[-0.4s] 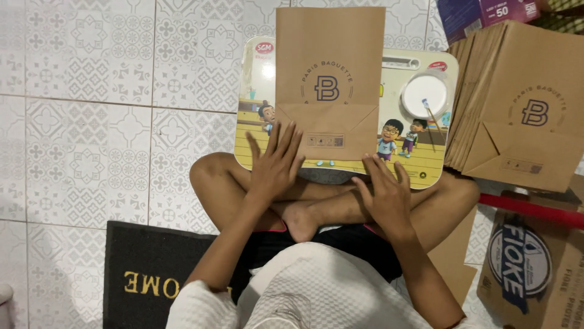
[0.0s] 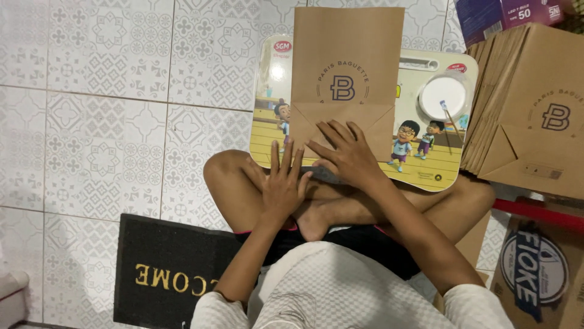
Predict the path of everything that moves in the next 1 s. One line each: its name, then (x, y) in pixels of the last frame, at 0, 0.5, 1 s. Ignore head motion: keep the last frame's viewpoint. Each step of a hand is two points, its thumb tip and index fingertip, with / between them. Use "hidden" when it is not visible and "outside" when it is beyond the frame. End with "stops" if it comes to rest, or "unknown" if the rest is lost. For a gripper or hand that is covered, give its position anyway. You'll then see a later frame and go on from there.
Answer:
right hand: (312, 162)/(307, 143) (315, 157)/(311, 140) (351, 88)/(353, 66)

